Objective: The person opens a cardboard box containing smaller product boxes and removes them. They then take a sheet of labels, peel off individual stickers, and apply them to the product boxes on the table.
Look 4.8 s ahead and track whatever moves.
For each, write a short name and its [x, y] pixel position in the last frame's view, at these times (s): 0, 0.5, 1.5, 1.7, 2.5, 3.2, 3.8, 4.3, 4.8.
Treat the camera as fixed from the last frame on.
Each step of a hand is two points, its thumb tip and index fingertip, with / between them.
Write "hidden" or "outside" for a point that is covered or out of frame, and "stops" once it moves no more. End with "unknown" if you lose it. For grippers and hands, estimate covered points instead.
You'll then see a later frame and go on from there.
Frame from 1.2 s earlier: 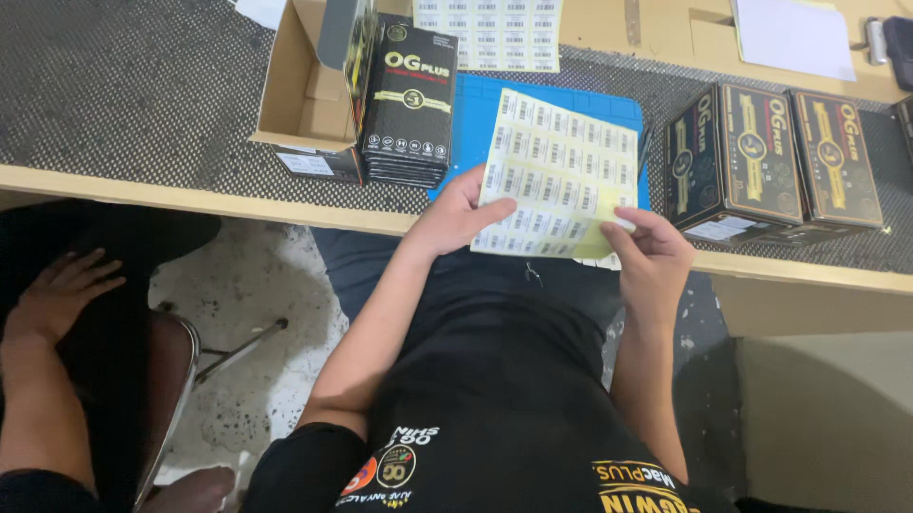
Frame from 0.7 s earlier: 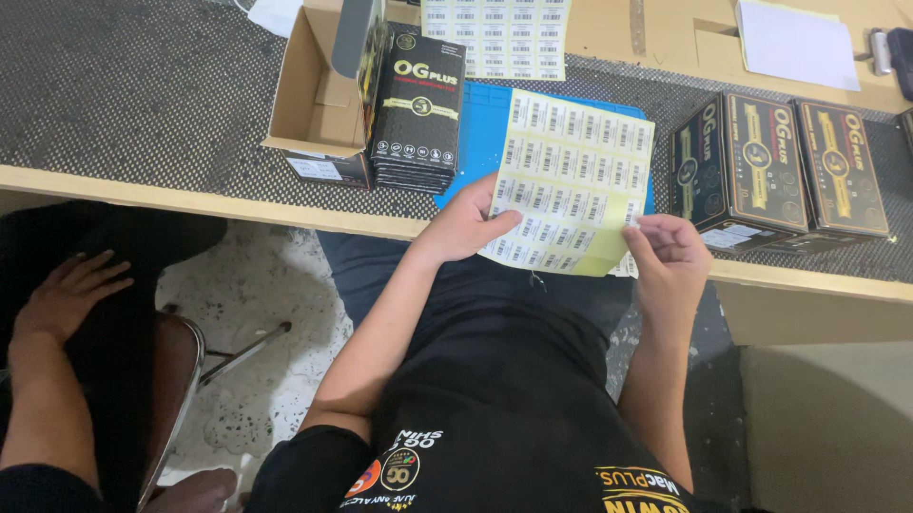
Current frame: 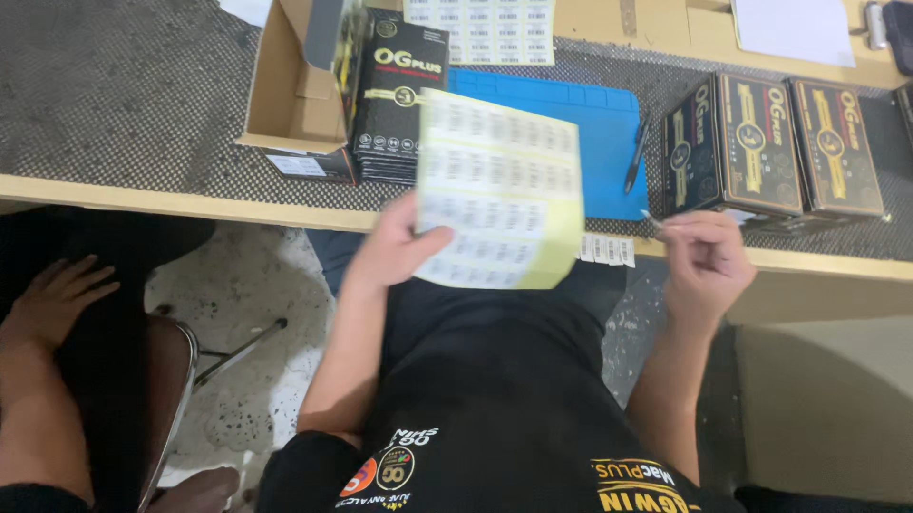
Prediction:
yellow-backed sheet of barcode labels: [499, 192] [405, 195] [426, 205] [428, 205] [437, 211] [459, 208] [451, 238] [467, 245] [465, 238]
small white barcode sticker: [652, 221] [557, 232] [563, 243] stops
small white barcode sticker: [552, 177] [465, 174] [484, 184] [487, 184] [489, 189] [519, 199] [511, 227] [521, 232] [522, 229]
left hand: [451, 228]/[457, 202] [366, 240]/[357, 203] [382, 244]/[382, 210] [384, 242]/[385, 212] [393, 241]/[395, 212] [412, 253]/[419, 222] [411, 260]/[419, 234] [424, 263]/[439, 246] [421, 262]/[439, 239]
right hand: [669, 221]/[674, 234] [554, 239]/[564, 204] [557, 253]/[561, 220] [557, 255]/[557, 225] [543, 299]/[544, 244] [565, 257]/[580, 195] [492, 263]/[501, 232] [524, 243]/[525, 234] [507, 260]/[514, 237]

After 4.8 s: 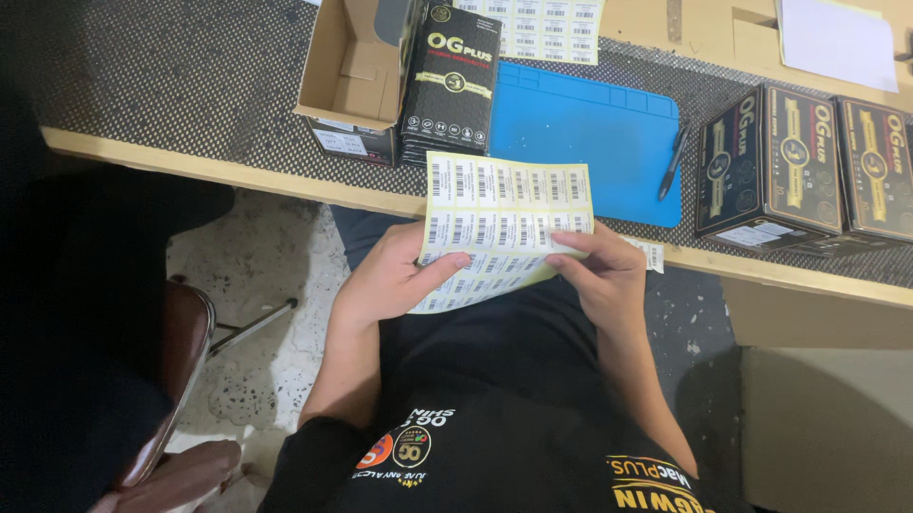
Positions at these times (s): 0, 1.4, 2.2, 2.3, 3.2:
yellow-backed sheet of barcode labels: [505, 231] [452, 222] stops
small white barcode sticker: [561, 227] [602, 239] [585, 243] [584, 242] [582, 236]
left hand: [462, 250]/[481, 229] [410, 240]/[425, 225] stops
right hand: [542, 257]/[552, 234] [597, 243]/[610, 235] [587, 258]/[591, 225] [588, 255]/[591, 224] [583, 251]/[588, 219]

